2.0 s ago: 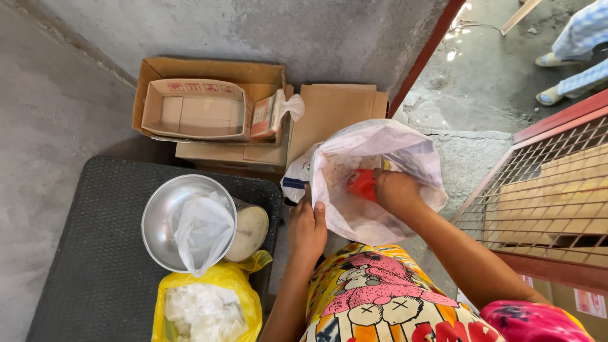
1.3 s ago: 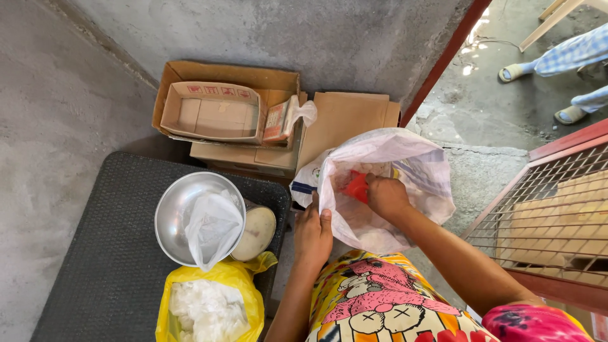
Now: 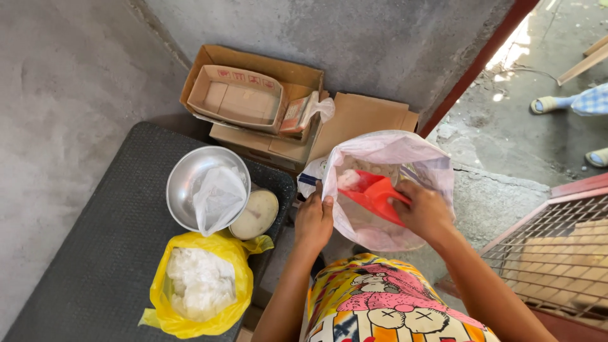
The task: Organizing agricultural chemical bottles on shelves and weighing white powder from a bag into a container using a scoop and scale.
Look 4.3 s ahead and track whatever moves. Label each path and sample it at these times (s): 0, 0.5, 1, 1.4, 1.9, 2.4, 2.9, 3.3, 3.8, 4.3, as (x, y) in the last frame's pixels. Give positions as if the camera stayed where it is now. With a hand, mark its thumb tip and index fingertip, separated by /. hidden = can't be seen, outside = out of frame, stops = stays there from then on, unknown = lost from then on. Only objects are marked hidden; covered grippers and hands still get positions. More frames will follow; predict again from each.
red plastic scoop: (373, 193) (399, 201) (326, 210) (222, 205) (197, 210) (293, 207) (412, 231) (378, 224) (388, 205) (376, 192)
white woven sack of powder: (385, 192) (386, 199) (381, 201) (381, 201) (381, 201) (381, 201) (381, 201) (382, 197) (371, 187) (380, 170)
small clear plastic bag: (219, 198) (219, 198) (218, 197) (215, 196) (206, 195) (211, 200) stops
left hand: (328, 197)/(318, 182) (325, 216)/(311, 200) (214, 229)/(201, 211) (189, 219)/(183, 195) (183, 220)/(176, 196) (186, 221)/(167, 207) (338, 232)/(309, 208) (347, 218)/(334, 200) (337, 211)/(321, 188) (326, 150)/(332, 146)
right hand: (392, 202)/(397, 191) (426, 203)/(427, 194) (354, 211)/(355, 202) (245, 203)/(238, 188) (211, 205)/(210, 203) (313, 209)/(318, 205) (434, 244)/(441, 232) (390, 229)/(396, 222) (403, 216)/(410, 214) (389, 212)/(399, 211)

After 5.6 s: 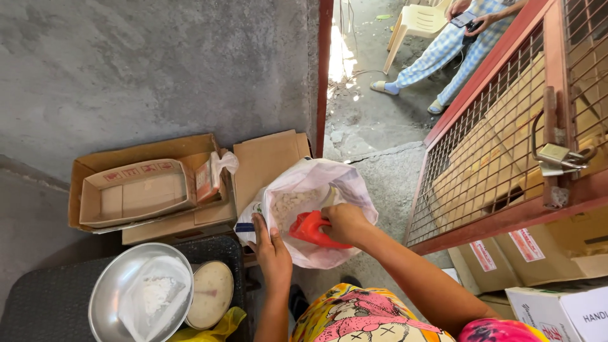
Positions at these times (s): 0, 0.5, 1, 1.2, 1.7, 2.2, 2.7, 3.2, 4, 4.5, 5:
red plastic scoop: (313, 228) (314, 221) (309, 214) (306, 211) (295, 205) (302, 212) (337, 227) (294, 258) (140, 309) (180, 291) (323, 224)
left hand: (274, 229)/(256, 214) (272, 228)/(258, 213) (264, 225)/(251, 211) (265, 225)/(251, 211) (266, 225)/(252, 211) (268, 225)/(250, 210) (284, 254)/(258, 244) (233, 319)/(207, 312) (134, 340)/(117, 318) (150, 332)/(118, 324) (255, 256)/(233, 242)
right hand: (323, 229)/(328, 221) (316, 218)/(323, 214) (314, 216)/(323, 212) (310, 216)/(320, 210) (300, 209)/(306, 202) (313, 217)/(323, 211) (356, 233)/(361, 221) (315, 255)/(318, 242) (157, 307)/(157, 291) (199, 292)/(203, 271) (346, 225)/(353, 214)

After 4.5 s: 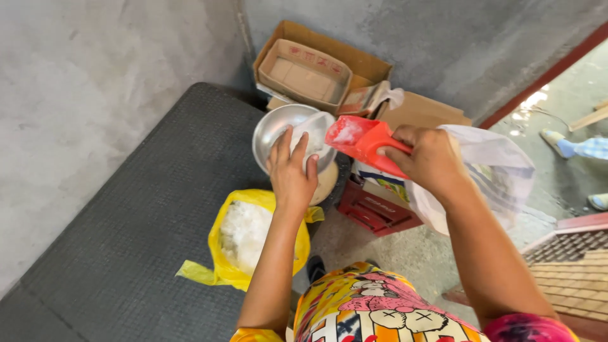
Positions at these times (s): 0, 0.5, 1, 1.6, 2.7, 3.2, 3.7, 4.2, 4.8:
red plastic scoop: (367, 143) (508, 179) (475, 205) (427, 171) (425, 169) (442, 176) (472, 197) (467, 190) (365, 153)
left hand: (314, 159)/(306, 135) (420, 165)/(415, 141) (427, 189)/(414, 157) (417, 182)/(416, 156) (418, 179)/(415, 153) (421, 181)/(415, 154) (430, 194)/(415, 165) (410, 202)/(398, 174) (306, 165)/(301, 148)
right hand: (382, 152)/(393, 141) (536, 194)/(544, 191) (488, 213)/(499, 213) (431, 182)/(438, 179) (429, 177)/(437, 174) (451, 186)/(458, 184) (492, 211)/(500, 209) (494, 201)/(498, 195) (382, 157)/(389, 144)

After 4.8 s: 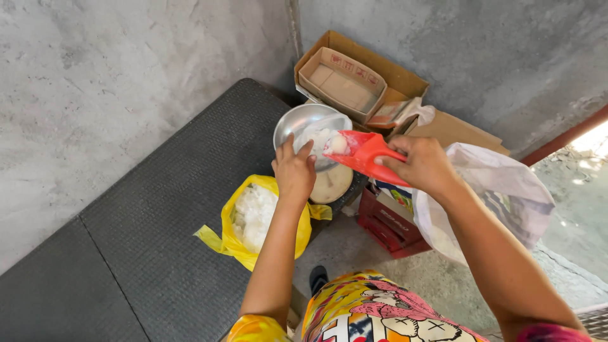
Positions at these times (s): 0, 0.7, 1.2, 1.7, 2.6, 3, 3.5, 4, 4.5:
red plastic scoop: (366, 155) (326, 137) (377, 151) (520, 210) (429, 211) (420, 198) (438, 202) (458, 212) (474, 209)
left hand: (313, 159)/(311, 142) (297, 155)/(299, 132) (320, 147)/(315, 127) (421, 173)/(421, 152) (421, 201)/(424, 173) (424, 195)/(425, 168) (426, 197)/(424, 170) (426, 203)/(420, 177) (414, 205)/(411, 179)
right hand: (380, 160)/(391, 150) (336, 143)/(343, 133) (394, 158)/(404, 145) (549, 223)/(559, 226) (434, 219)/(443, 218) (420, 203)/(428, 203) (442, 210)/(451, 209) (472, 227)/(481, 224) (496, 226)/(504, 222)

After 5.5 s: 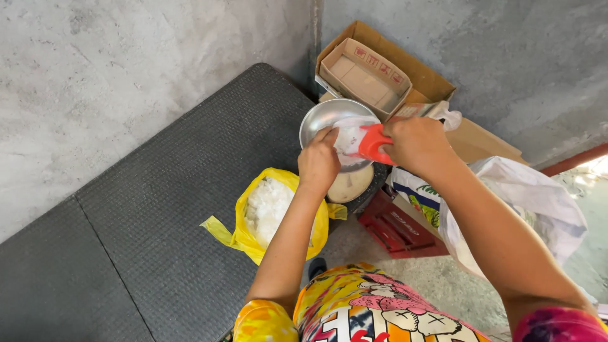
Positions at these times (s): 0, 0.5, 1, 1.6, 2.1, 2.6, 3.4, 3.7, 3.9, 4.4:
red plastic scoop: (371, 143) (378, 142) (481, 216) (513, 255) (472, 226) (456, 205) (470, 202) (492, 225) (511, 242) (504, 264)
left hand: (332, 150)/(336, 130) (333, 157)/(334, 134) (419, 212)/(422, 191) (469, 239)/(461, 206) (453, 220)/(452, 188) (450, 205)/(452, 176) (455, 205)/(459, 177) (461, 219)/(462, 189) (466, 233)/(463, 203) (447, 269)/(443, 242)
right hand: (382, 149)/(389, 138) (388, 157)/(400, 150) (503, 230)/(514, 225) (529, 267)/(536, 265) (480, 234)/(489, 235) (463, 213)/(471, 214) (474, 210)/(482, 210) (506, 236)/(517, 231) (528, 256)/(538, 258) (529, 281)/(535, 274)

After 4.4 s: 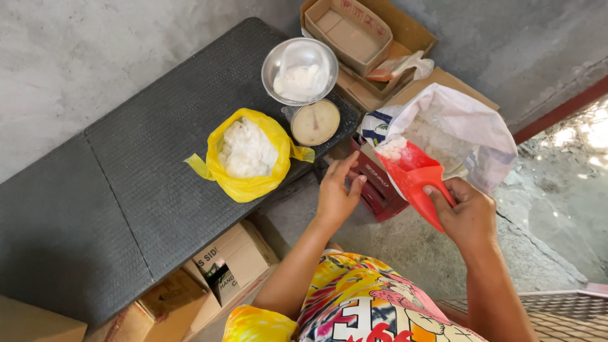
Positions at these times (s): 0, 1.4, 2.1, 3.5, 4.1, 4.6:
red plastic scoop: (413, 177) (305, 64) (329, 77) (457, 174) (444, 167) (443, 158)
left hand: (361, 179)/(357, 152) (288, 96)/(285, 76) (288, 89)/(280, 66) (410, 142)/(418, 118) (402, 134)/(419, 115) (400, 131)/(417, 111)
right hand: (430, 189)/(440, 186) (312, 72)/(322, 65) (340, 84)/(354, 83) (460, 185)/(472, 189) (444, 174)/(454, 178) (444, 163)/(456, 166)

